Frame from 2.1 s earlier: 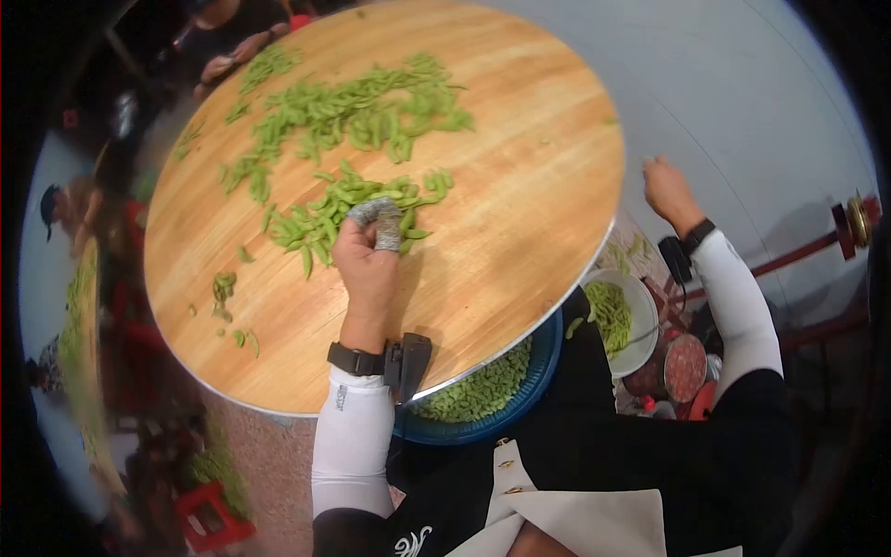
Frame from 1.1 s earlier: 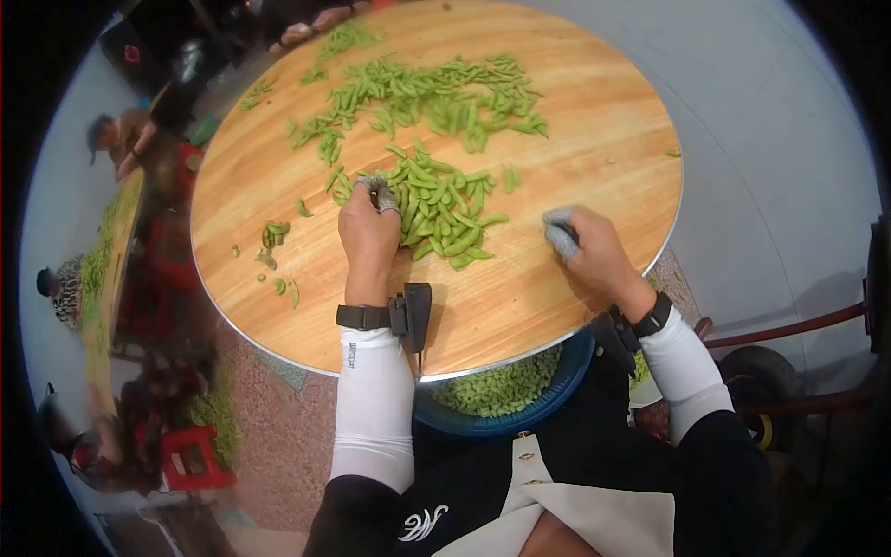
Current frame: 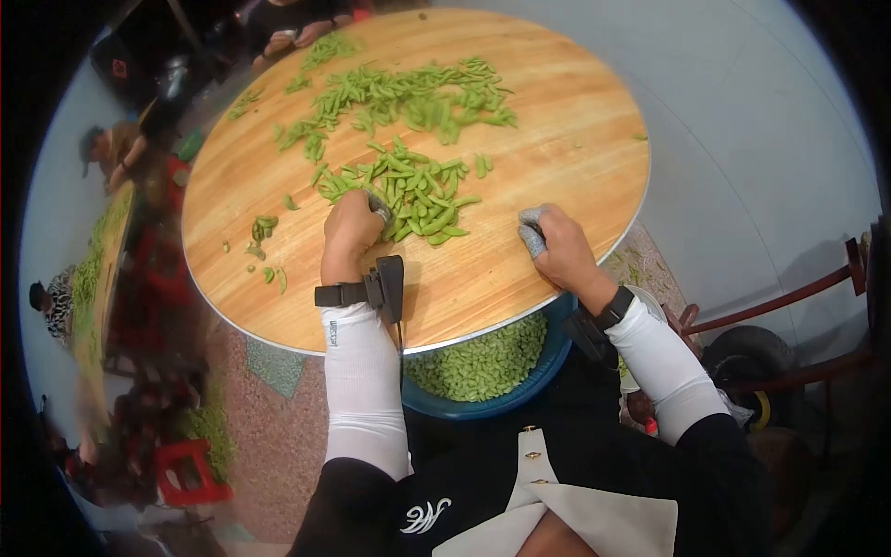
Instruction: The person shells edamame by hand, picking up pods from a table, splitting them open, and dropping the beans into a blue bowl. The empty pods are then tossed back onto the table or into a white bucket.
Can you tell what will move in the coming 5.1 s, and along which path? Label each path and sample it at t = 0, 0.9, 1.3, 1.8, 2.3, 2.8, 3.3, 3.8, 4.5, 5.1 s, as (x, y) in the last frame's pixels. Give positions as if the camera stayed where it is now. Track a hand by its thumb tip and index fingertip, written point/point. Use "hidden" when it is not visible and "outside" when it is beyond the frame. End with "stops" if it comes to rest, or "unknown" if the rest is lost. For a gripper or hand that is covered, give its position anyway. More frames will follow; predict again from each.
green edamame pod: hidden hidden hidden (487, 265) (505, 277) (502, 279) (511, 289) (505, 288) (508, 286) (508, 294)
left hand: (377, 212)/(371, 211) (378, 214)/(374, 209) (382, 188)/(385, 182) (475, 281)/(481, 277) (492, 289)/(494, 287) (492, 295)/(495, 288) (497, 300)/(499, 296) (499, 309)/(494, 293) (508, 300)/(503, 297) (505, 303)/(499, 303)
right hand: (529, 230)/(531, 220) (531, 228)/(530, 215) (539, 220)/(537, 208) (527, 272)/(512, 271) (525, 278)/(515, 282) (522, 291)/(512, 291) (529, 293)/(520, 297) (521, 288)/(518, 293) (520, 292)/(519, 298) (517, 306)/(514, 306)

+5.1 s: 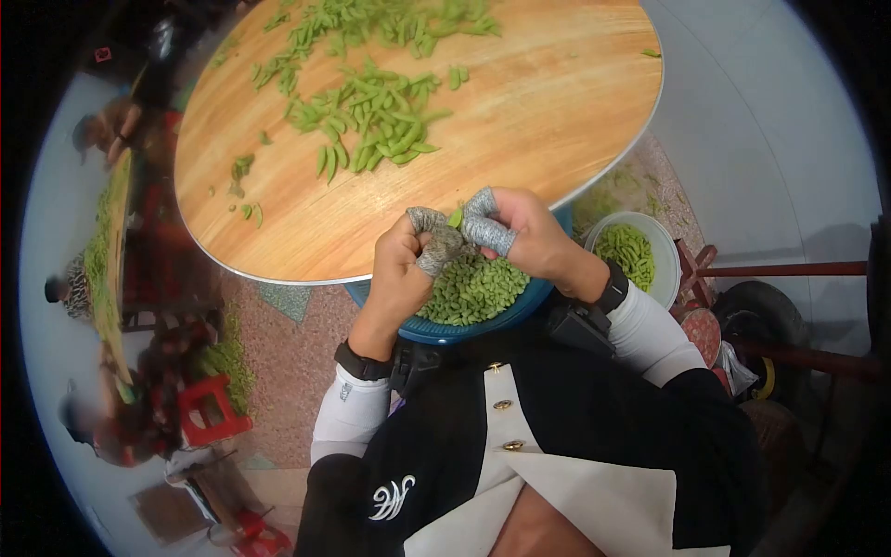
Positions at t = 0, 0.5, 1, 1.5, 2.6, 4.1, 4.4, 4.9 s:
green edamame pod: (455, 219) (445, 234) (452, 227) hidden hidden (428, 188) (443, 214) (449, 224)
left hand: (447, 229)/(446, 229) (436, 234)/(443, 240) (441, 256)/(444, 238) (452, 266)/(444, 254) (447, 263)/(451, 246) (425, 214)/(418, 197) (438, 239)/(433, 220) (441, 246)/(442, 231)
right hand: (467, 232)/(465, 232) (466, 248)/(464, 245) (466, 236)/(462, 228) (478, 255)/(474, 248) (465, 250)/(462, 249) (477, 189)/(465, 197) (468, 203)/(467, 221) (468, 211)/(467, 224)

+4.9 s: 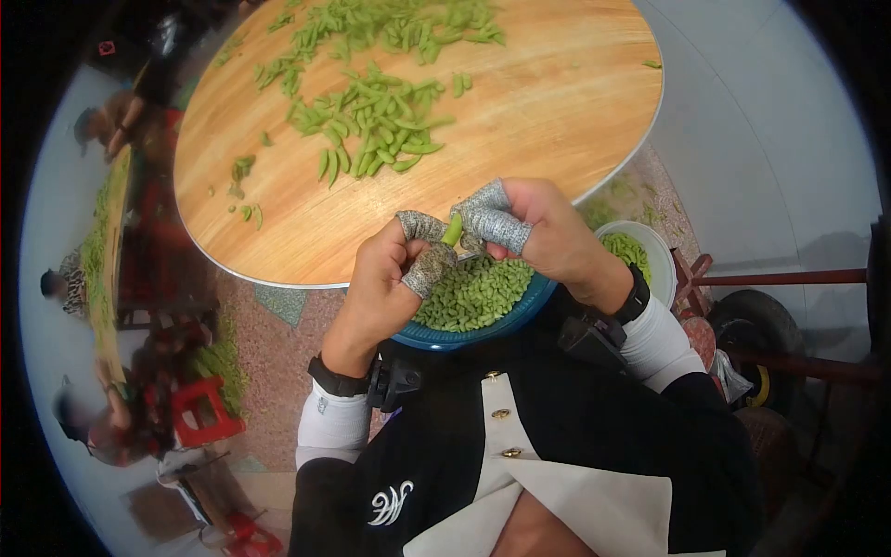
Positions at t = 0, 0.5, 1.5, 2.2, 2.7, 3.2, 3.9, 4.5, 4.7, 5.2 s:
green edamame pod: (452, 231) (453, 231) (454, 217) (461, 215) (458, 212) (466, 212) (454, 220) stops
left hand: (445, 253)/(446, 238) (446, 255)/(451, 233) (441, 235)/(445, 235) (460, 241)/(450, 222) (454, 230)/(453, 230) (453, 231)/(455, 239) (428, 226)/(447, 252) (448, 228)/(449, 233) (440, 216)/(446, 222) (441, 217)/(449, 223)
right hand: (472, 219)/(471, 232) (470, 222)/(467, 229) (476, 216)/(466, 219) (477, 213)/(468, 221) (470, 225)/(461, 222) (478, 219)/(473, 222) (467, 230)/(465, 232) (468, 240)/(471, 242) (482, 251)/(479, 236) (470, 237)/(471, 233)

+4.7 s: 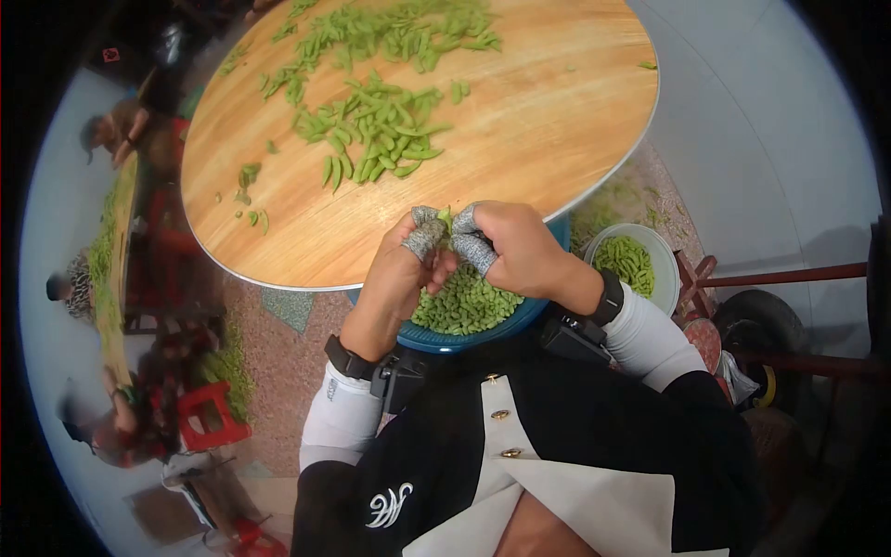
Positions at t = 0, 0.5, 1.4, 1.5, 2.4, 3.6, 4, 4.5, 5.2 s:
green edamame pod: (445, 221) (449, 223) (449, 224) (450, 224) (449, 227) (455, 243) (455, 258) hidden hidden
left hand: (438, 218)/(444, 224) (439, 219)/(447, 224) (449, 241)/(457, 225) (449, 242)/(455, 224) (449, 243)/(449, 226) (454, 246)/(441, 223) (444, 263)/(446, 240) (413, 191)/(408, 175) (390, 151)/(383, 143)
right hand: (479, 251)/(476, 236) (467, 238)/(468, 234) (466, 246)/(463, 237) (465, 242)/(464, 236) (479, 239)/(471, 227) (470, 244)/(467, 241) (475, 264)/(471, 259) (628, 195)/(627, 188) (515, 146)/(514, 141)

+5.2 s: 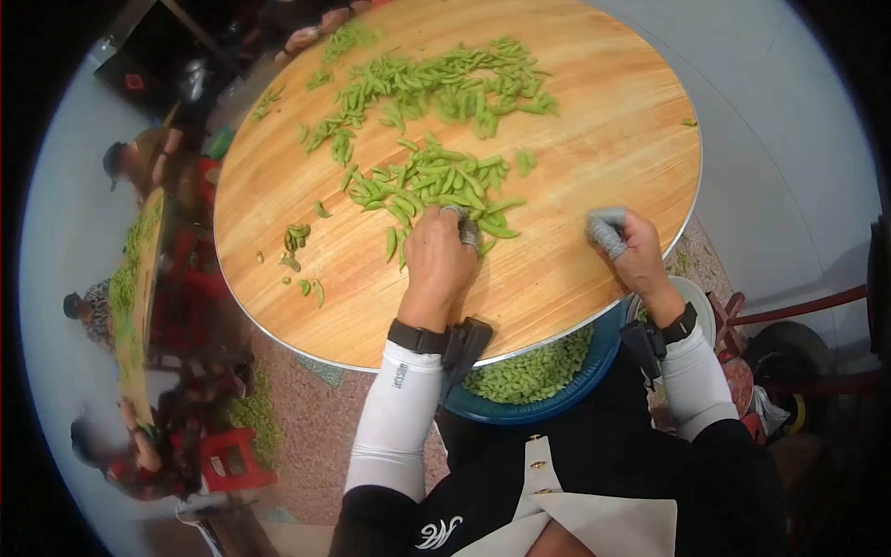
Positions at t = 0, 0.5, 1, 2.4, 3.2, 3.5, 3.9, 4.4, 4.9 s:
green edamame pod: hidden hidden (539, 246) (529, 327) (520, 327) (522, 326) (520, 338) (524, 347) (527, 347)
left hand: (465, 229)/(457, 220) (462, 222)/(457, 215) (528, 264)/(533, 257) (538, 349)/(532, 341) (510, 336)/(513, 330) (512, 336)/(519, 331) (512, 339)/(525, 330) (526, 346)/(528, 342) (532, 357)/(542, 348)
right hand: (595, 229)/(592, 222) (592, 231)/(591, 217) (593, 258)/(581, 257) (548, 328)/(538, 327) (535, 323)/(530, 323) (539, 321)/(536, 322) (538, 340)/(537, 335) (541, 350)/(536, 347) (549, 353)/(547, 350)

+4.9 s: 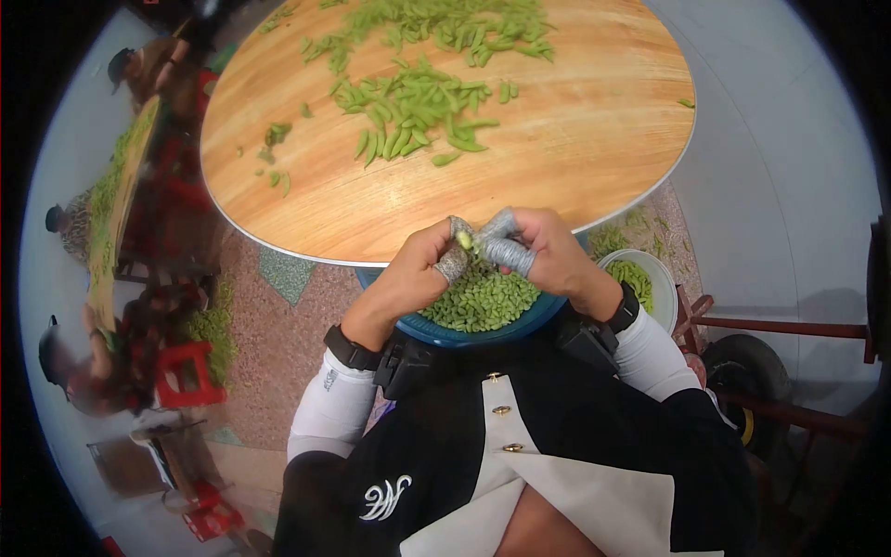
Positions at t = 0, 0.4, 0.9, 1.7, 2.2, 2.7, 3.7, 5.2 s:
green edamame pod: (466, 242) (477, 245) (574, 249) hidden hidden hidden hidden hidden
long green edamame pod: hidden hidden hidden hidden (434, 168) (455, 202) (475, 202) (493, 203)
left hand: (470, 254)/(481, 247) (456, 261)/(479, 243) (480, 295)/(497, 278) (396, 150)/(392, 141) (418, 174)/(412, 163) (436, 198)/(431, 188) (467, 236)/(468, 226) (482, 227)/(482, 215)
right hand: (488, 252)/(486, 250) (498, 246)/(496, 244) (594, 242)/(593, 236) (535, 217)/(525, 194) (472, 167)/(465, 158) (467, 196)/(458, 183) (491, 222)/(485, 226) (500, 223)/(504, 226)

